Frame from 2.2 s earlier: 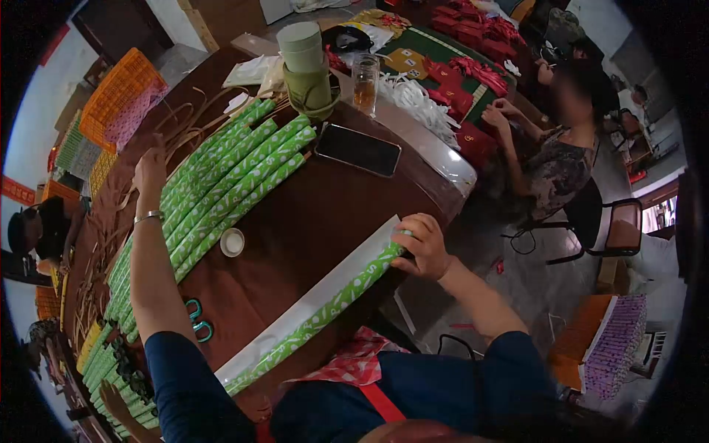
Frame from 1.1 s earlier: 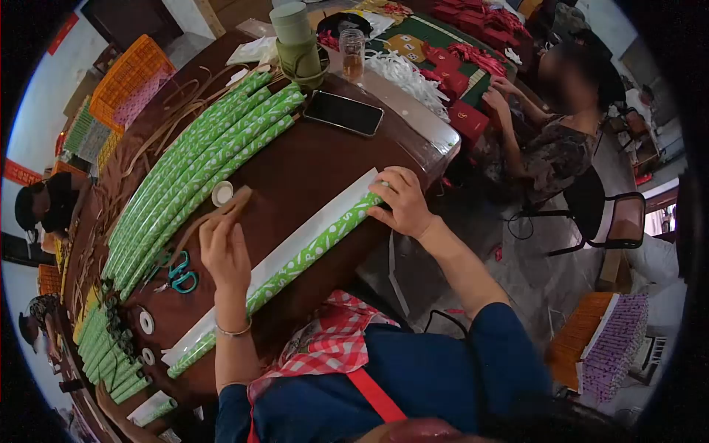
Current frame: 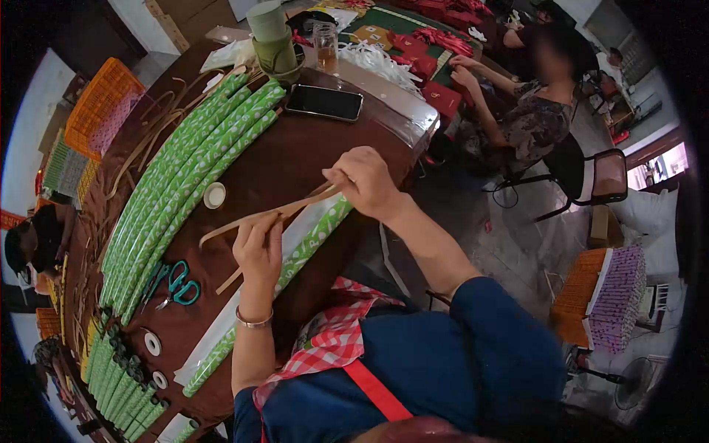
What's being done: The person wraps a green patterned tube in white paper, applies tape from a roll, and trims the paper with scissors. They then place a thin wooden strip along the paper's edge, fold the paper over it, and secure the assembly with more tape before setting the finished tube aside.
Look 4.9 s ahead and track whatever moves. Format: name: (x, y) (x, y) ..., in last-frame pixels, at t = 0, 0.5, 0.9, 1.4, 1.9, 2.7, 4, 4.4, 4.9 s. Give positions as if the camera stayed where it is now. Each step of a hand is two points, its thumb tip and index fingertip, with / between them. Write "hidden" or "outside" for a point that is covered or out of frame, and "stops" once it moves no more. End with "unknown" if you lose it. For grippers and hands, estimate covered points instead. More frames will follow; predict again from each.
long thin brown strip: (282, 209) (338, 178) (317, 177) (272, 202) (268, 216) (281, 219) (286, 227) (288, 229) (291, 233)
left hand: (277, 223)/(275, 215) (250, 215)/(248, 211) (231, 216)/(228, 210) (264, 228)/(264, 206) (262, 221)/(262, 223) (271, 228)/(273, 224) (276, 233)/(277, 231) (277, 235)/(280, 235) (280, 239)/(283, 237)
right hand: (329, 175)/(336, 178) (425, 143)/(432, 145) (438, 143)/(444, 149) (281, 236)/(292, 225) (297, 208)/(307, 205) (365, 165)/(366, 164) (371, 146)/(376, 146) stops

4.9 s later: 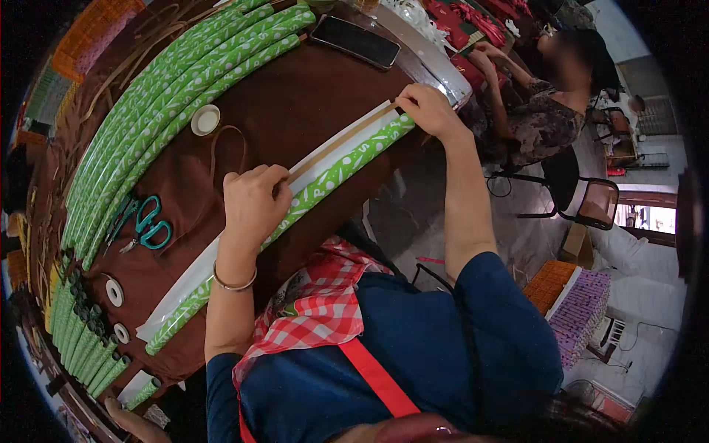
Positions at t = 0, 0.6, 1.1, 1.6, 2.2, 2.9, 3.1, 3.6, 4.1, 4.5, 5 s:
long thin brown strip: (291, 177) (291, 178) (291, 179) (290, 178) (291, 178) (290, 178) (289, 179) (288, 179) (256, 204) (234, 237) (227, 238)
left hand: (280, 183)/(284, 181) (280, 185)/(283, 180) (279, 184)/(283, 181) (278, 186)/(281, 180) (277, 185)/(281, 180) (278, 185)/(280, 181) (279, 185)/(282, 179) (280, 186)/(279, 178) (249, 211)/(245, 203) (214, 259)/(214, 256) (204, 264)/(200, 265)
right hand: (400, 101)/(403, 101) (399, 101)/(403, 100) (397, 101)/(402, 100) (396, 99)/(404, 101) (396, 100)/(402, 100) (413, 92)/(416, 90) (384, 126)/(389, 120) (359, 147)/(362, 136) stops

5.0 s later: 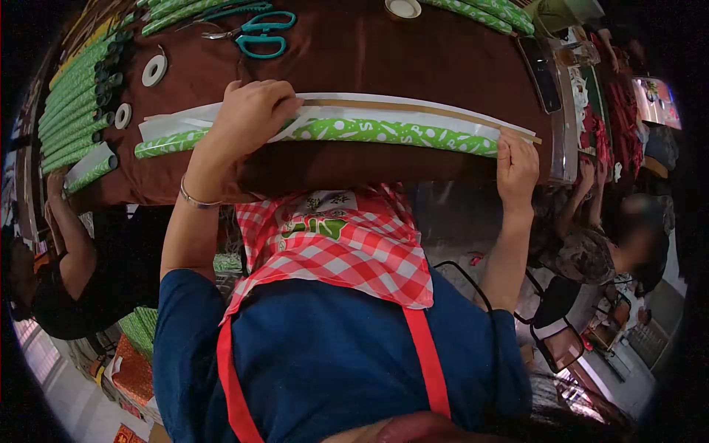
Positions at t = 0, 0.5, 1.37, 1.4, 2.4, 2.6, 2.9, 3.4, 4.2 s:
long thin brown strip: (338, 103) (334, 100) (329, 100) (330, 100) (329, 102) (327, 101) (327, 102) (328, 102) (318, 101)
white tape backing strip: hidden (157, 103) (147, 117) (148, 116) (146, 116) (145, 117) (145, 117) (145, 117) (134, 122)
left hand: (296, 105)/(286, 103) (216, 115)/(209, 111) (258, 106)/(251, 95) (259, 106)/(252, 95) (244, 106)/(235, 103) (245, 106)/(234, 103) (247, 105)/(236, 102) (245, 105)/(234, 99) (232, 109)/(226, 103)
right hand: (500, 141)/(500, 134) (500, 142)/(500, 134) (502, 142)/(501, 134) (501, 142)/(502, 134) (502, 142)/(501, 135) (502, 142)/(501, 136) (503, 142)/(501, 135) (472, 138)/(478, 126) (321, 142)/(315, 115)

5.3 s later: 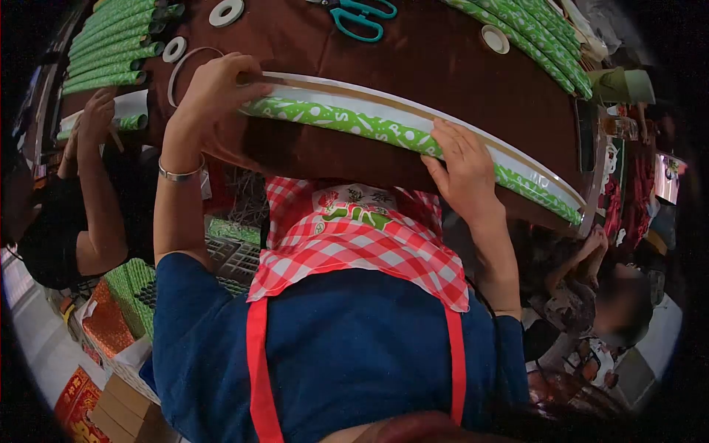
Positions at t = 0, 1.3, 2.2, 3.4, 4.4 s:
long thin brown strip: (423, 113) (417, 113) (413, 109) (421, 112) (410, 108)
white tape backing strip: (191, 53) (183, 60) (143, 78) hidden hidden
left hand: (262, 80)/(254, 73) (274, 83)/(264, 72) (51, 104)/(65, 72) (354, 87)/(350, 79) (225, 82)/(223, 81)

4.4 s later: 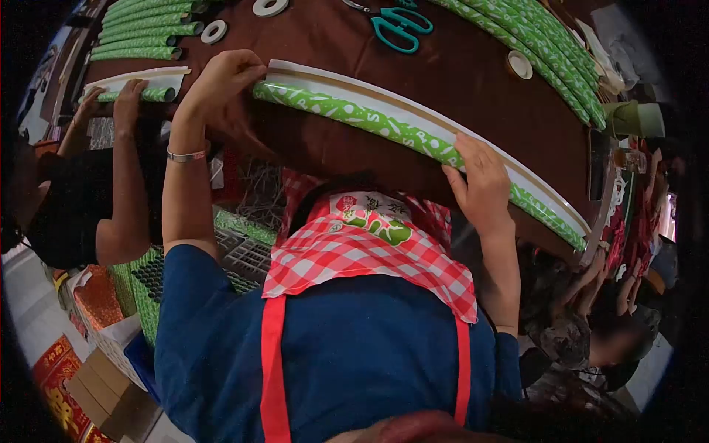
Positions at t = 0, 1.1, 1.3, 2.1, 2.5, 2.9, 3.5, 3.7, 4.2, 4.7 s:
green patterned paper-wrapped tube: (427, 143) (427, 143) (427, 143) (432, 145) (440, 150) (459, 157) (437, 148) (438, 149) (429, 145) (405, 135)
left hand: (263, 69)/(260, 69) (265, 66)/(259, 64) (266, 67)/(257, 65) (326, 118)/(319, 86) (392, 150)/(405, 116) (388, 140)/(405, 117) (340, 128)/(350, 103) (339, 129)/(348, 103) (335, 126)/(343, 101) (325, 128)/(332, 100)
right hand: (450, 167)/(459, 143) (450, 169)/(459, 143) (449, 168)/(459, 142) (449, 168)/(460, 144) (448, 170)/(459, 147) (450, 174)/(465, 155) (547, 213)/(558, 203) (563, 219)/(569, 212) (508, 198)/(527, 180) (487, 184)/(500, 163)

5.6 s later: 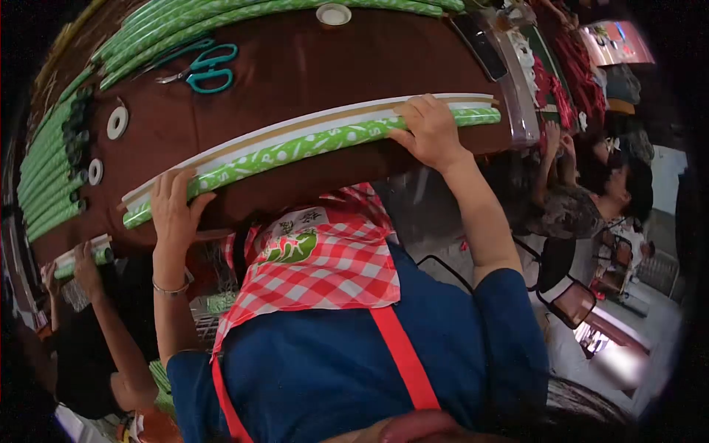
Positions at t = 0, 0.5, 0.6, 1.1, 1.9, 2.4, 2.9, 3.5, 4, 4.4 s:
green patterned paper-wrapped tube: (307, 145) (318, 129) (318, 126) (293, 115) (278, 104) (263, 110) (275, 107) (297, 106) (314, 102) (314, 102)
left hand: (209, 191)/(193, 172) (188, 169)/(185, 162) (181, 164)/(181, 156) (182, 124)/(176, 119) (309, 138)/(295, 93) (156, 165)/(123, 148) (247, 151)/(205, 110) (256, 126)/(255, 90) stops
right hand: (387, 134)/(400, 113) (428, 93)/(437, 99) (426, 90)/(435, 96) (416, 55)/(429, 67) (340, 108)/(342, 85) (338, 109)/(343, 87) (338, 108)/(342, 82) (259, 142)/(256, 91) (379, 115)/(396, 75) (453, 110)/(478, 85)

